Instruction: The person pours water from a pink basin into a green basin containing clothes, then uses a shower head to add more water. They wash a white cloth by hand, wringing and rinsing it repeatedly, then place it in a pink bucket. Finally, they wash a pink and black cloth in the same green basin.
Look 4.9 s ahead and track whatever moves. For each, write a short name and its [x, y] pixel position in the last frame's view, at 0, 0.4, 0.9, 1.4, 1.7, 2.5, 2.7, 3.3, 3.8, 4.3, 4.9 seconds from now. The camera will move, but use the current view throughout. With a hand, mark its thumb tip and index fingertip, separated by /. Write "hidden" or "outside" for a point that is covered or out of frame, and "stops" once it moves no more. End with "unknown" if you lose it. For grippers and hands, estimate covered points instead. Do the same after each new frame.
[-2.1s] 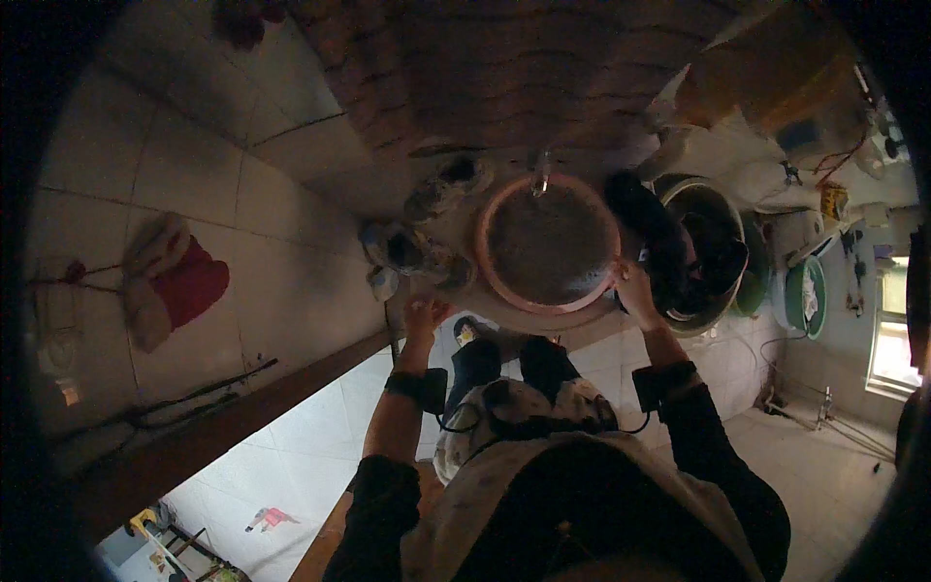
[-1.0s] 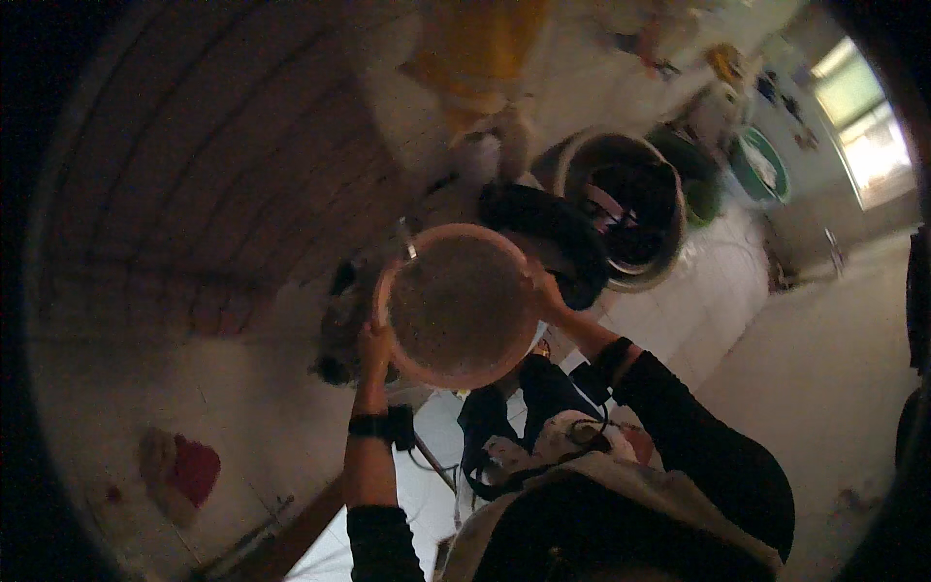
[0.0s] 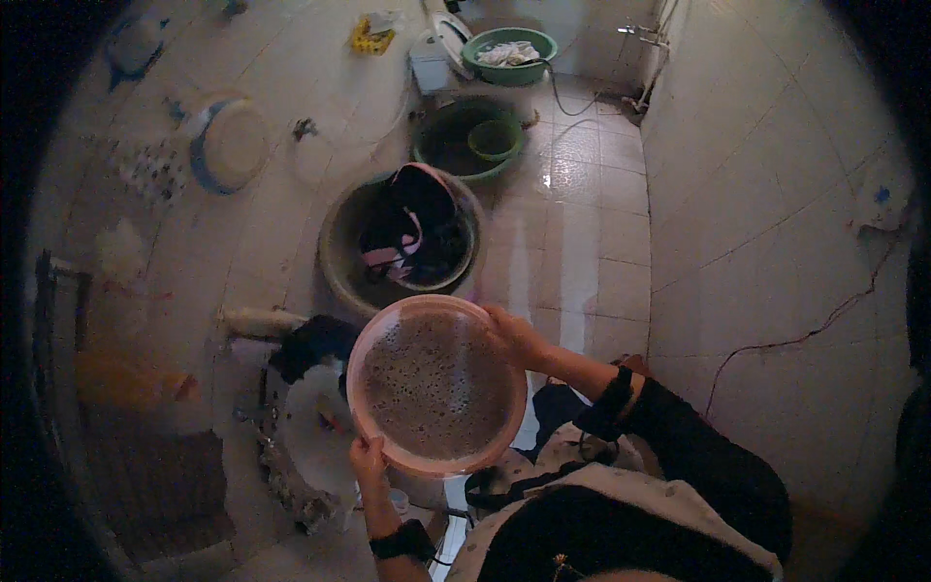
pink plastic basin: [436, 384] [543, 265] [590, 147] [548, 91] [515, 88] [479, 92] [481, 85] [449, 54] [453, 69] [443, 84] [447, 60]
left hand: [380, 436]/[377, 433] [472, 313]/[466, 314] [535, 169]/[529, 173] [519, 116]/[515, 122] [493, 115]/[490, 122] [459, 111]/[465, 113] [463, 107]/[470, 110] [444, 82]/[442, 91] [439, 61]/[436, 69] [417, 43]/[405, 54] [436, 26]/[423, 34]
right hand: [482, 331]/[480, 313] [597, 220]/[591, 207] [634, 126]/[631, 118] [568, 65]/[564, 64] [529, 62]/[526, 62] [481, 74]/[486, 78] [476, 62]/[483, 65] [466, 30]/[456, 27] [460, 65]/[459, 71] [483, 112]/[482, 112] [483, 91]/[479, 92]

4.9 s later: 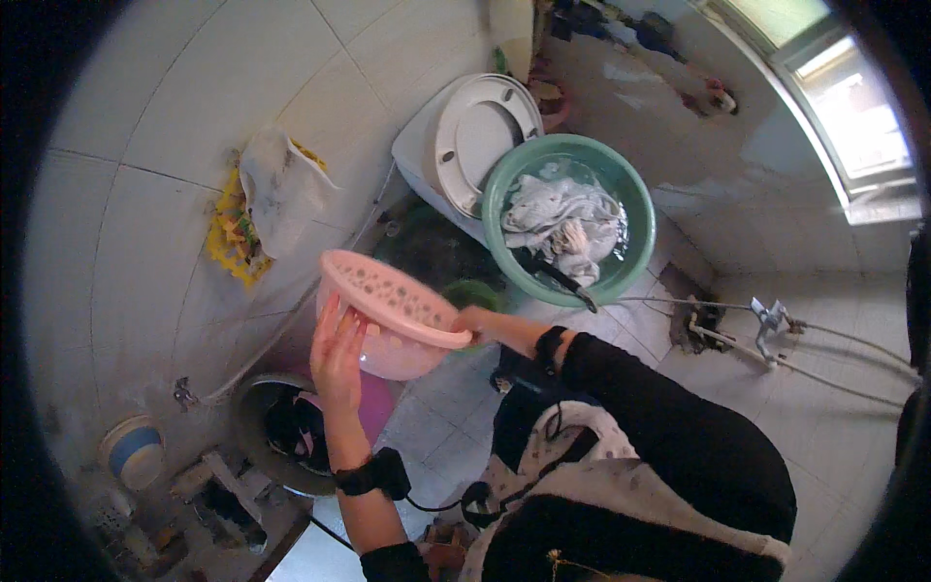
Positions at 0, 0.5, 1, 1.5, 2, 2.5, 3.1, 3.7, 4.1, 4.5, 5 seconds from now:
pink plastic basin: [393, 313] [556, 245] [592, 206] [579, 210] [586, 210] [561, 194] [576, 179] [487, 232] [457, 470] [482, 530] [471, 466]
chrome faucet lever: [767, 313] [767, 313] [767, 313] [767, 313] [767, 313] [767, 313] [767, 313] [767, 313] [767, 313] [745, 311] hidden
left hand: [346, 326]/[334, 299] [427, 420]/[429, 396] [479, 429]/[481, 416] [481, 427]/[490, 415] [509, 378]/[509, 367] [542, 302]/[532, 296] [643, 239]/[633, 227] [530, 318]/[506, 315] [448, 496]/[440, 491] [468, 529]/[462, 527] [486, 495]/[474, 491]
right hand: [452, 340]/[448, 335] [609, 270]/[606, 269] [624, 240]/[623, 242] [631, 221]/[636, 218] [651, 209]/[657, 198] [622, 204]/[621, 197] [584, 184]/[570, 186] [607, 258]/[602, 255] [711, 297]/[709, 292] [753, 321]/[758, 314] [722, 264]/[724, 261]

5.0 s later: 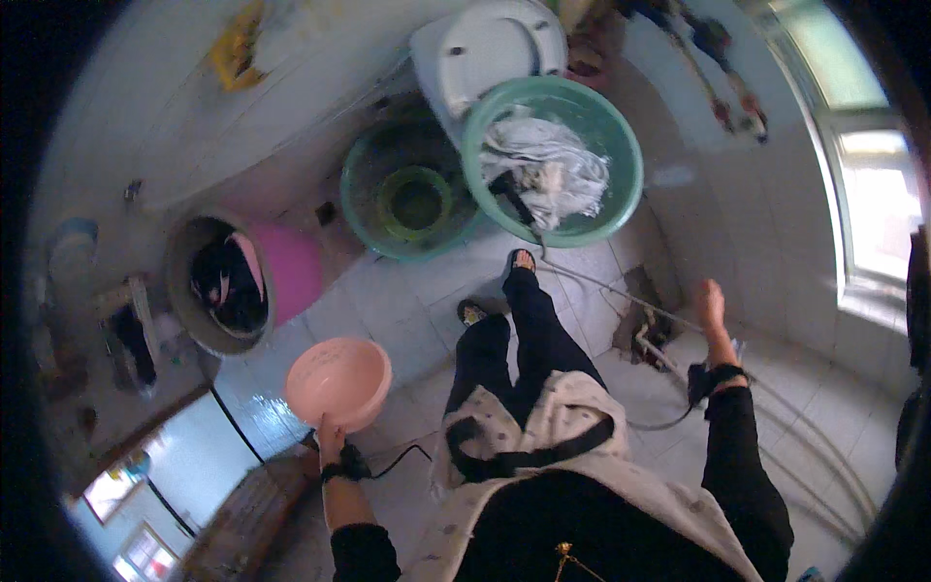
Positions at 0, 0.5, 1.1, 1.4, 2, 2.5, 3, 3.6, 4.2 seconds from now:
pink plastic basin: [337, 384] [410, 353] [424, 358] [415, 357] stops
black handheld shower head: [512, 196] [512, 196] [492, 199] [489, 186] [596, 129] [614, 127] [562, 141] [521, 156] [561, 141]
left hand: [344, 422]/[335, 414] [420, 379]/[426, 380] [435, 379]/[441, 378] [421, 414]/[430, 416] [386, 246]/[398, 243] [575, 152]/[577, 135] [529, 122]/[559, 138] [494, 120]/[520, 146] [534, 97]/[564, 122]
right hand: [696, 288]/[700, 287] [566, 242]/[561, 226] [533, 219]/[532, 201] [525, 221]/[531, 204] [591, 189]/[609, 172] [607, 204]/[620, 181] [568, 186]/[566, 182] [673, 244]/[674, 236] [627, 250]/[645, 221]

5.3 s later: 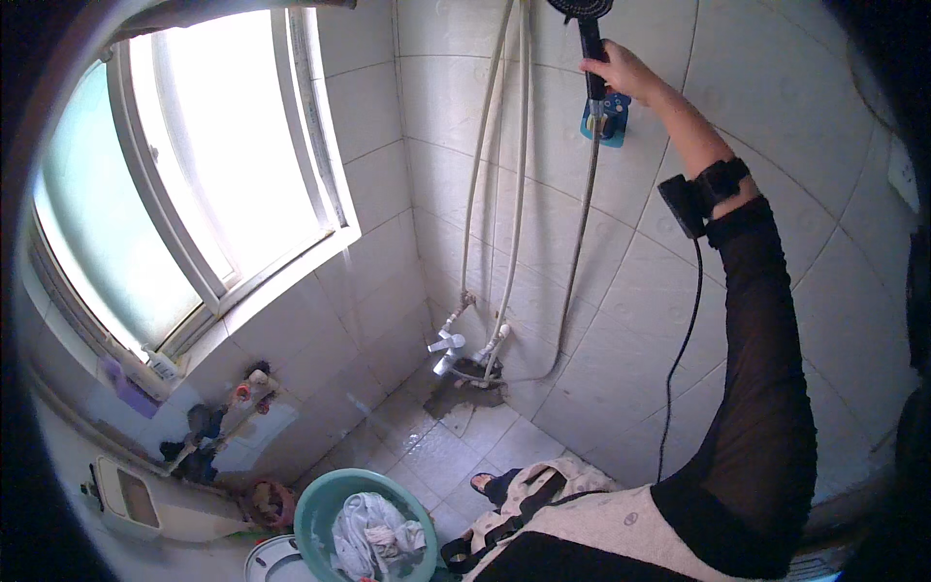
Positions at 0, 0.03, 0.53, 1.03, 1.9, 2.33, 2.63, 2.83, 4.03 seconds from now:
black handheld shower head: [589, 26] [592, 24] [608, 30] [608, 47] hidden hidden hidden hidden hidden
small pinkish-white cloth: [390, 541] [390, 541] [390, 541] [390, 541] [390, 541] [396, 533] [391, 524] [366, 521] [380, 548]
white garment with red specks: [374, 534] [374, 534] [374, 534] [374, 534] [374, 534] [374, 541] [368, 534] [361, 543] [337, 553]
left hand: outside outside outside/[377, 581] [367, 579]/[371, 578] outside [416, 538]/[400, 546] [402, 531]/[396, 542] [382, 549]/[385, 555] [386, 554]/[387, 560]
right hand: [577, 64]/[587, 58] [580, 60]/[589, 56] [596, 57]/[599, 59] [592, 81]/[597, 78] [386, 435]/[366, 427] [404, 529]/[389, 533] [378, 516]/[368, 519] [357, 519]/[357, 516] [377, 543]/[370, 541]

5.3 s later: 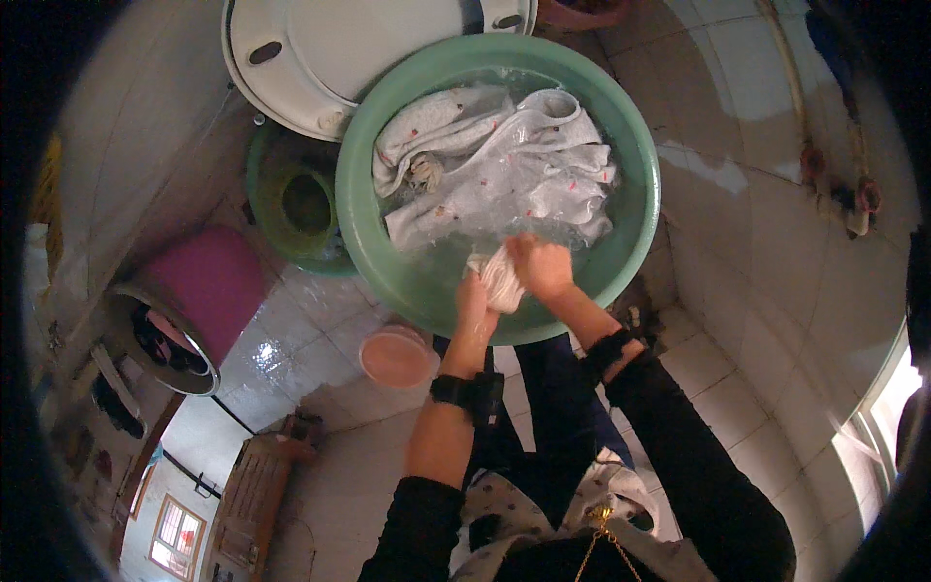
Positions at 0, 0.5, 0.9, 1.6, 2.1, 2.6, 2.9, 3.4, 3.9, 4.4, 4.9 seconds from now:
small pinkish-white cloth: [499, 279] [499, 257] [491, 290] [486, 286] [492, 262] [500, 276] [487, 272] [499, 263] [492, 294] [501, 252] [495, 296]
left hand: [476, 261]/[489, 257] [487, 254]/[486, 252] [476, 262]/[490, 262] [465, 256]/[485, 256] [460, 267]/[456, 256] [478, 253]/[499, 253] [482, 261]/[496, 257] [486, 258]/[464, 248] [484, 264]/[495, 265] [484, 267]/[474, 241] [482, 257]/[500, 263]
right hand: [514, 247]/[524, 248] [499, 270]/[507, 252] [495, 268]/[503, 265] [488, 308]/[487, 283] [522, 249]/[529, 244] [490, 301]/[494, 297] [490, 264]/[503, 268] [522, 258]/[527, 243] [484, 276]/[498, 273] [515, 263]/[519, 242] [488, 286]/[496, 281]

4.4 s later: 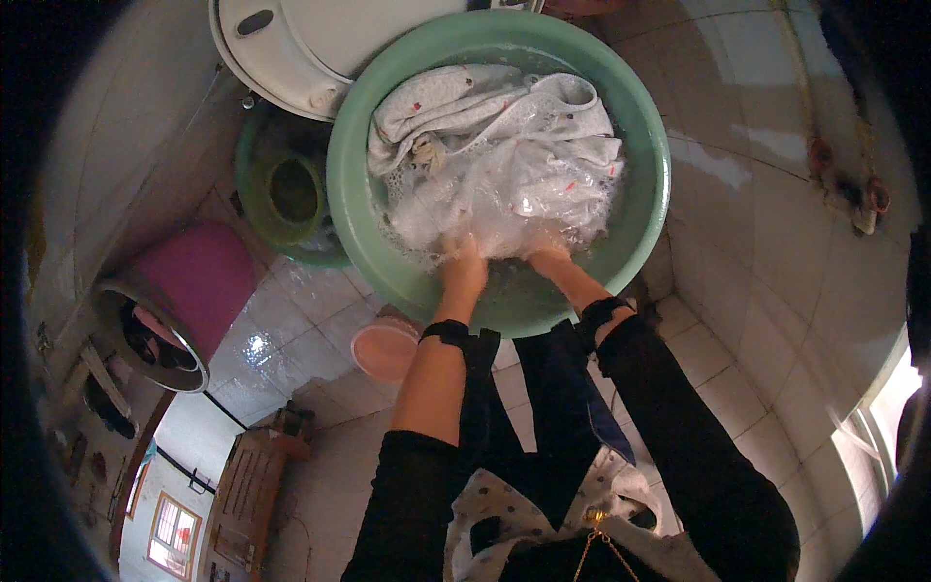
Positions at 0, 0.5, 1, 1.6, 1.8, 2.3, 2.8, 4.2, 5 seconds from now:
small pinkish-white cloth: [502, 240] [497, 287] [506, 235] [503, 280] [494, 243] [503, 261] [489, 246] [507, 230] [497, 237]
left hand: [483, 256]/[472, 229] [483, 245]/[501, 251] [490, 250]/[472, 223] [486, 245]/[499, 249] [481, 254]/[455, 234] [481, 227]/[500, 233] [471, 253]/[456, 243] [491, 238]/[479, 230] [481, 252]/[458, 235]
right hand: [516, 252]/[520, 230] [491, 276]/[499, 271] [523, 244]/[532, 232] [505, 240]/[511, 246] [524, 236]/[535, 221] [497, 296]/[505, 278] [522, 233]/[532, 226] [522, 238]/[528, 224] [533, 226]/[541, 215]

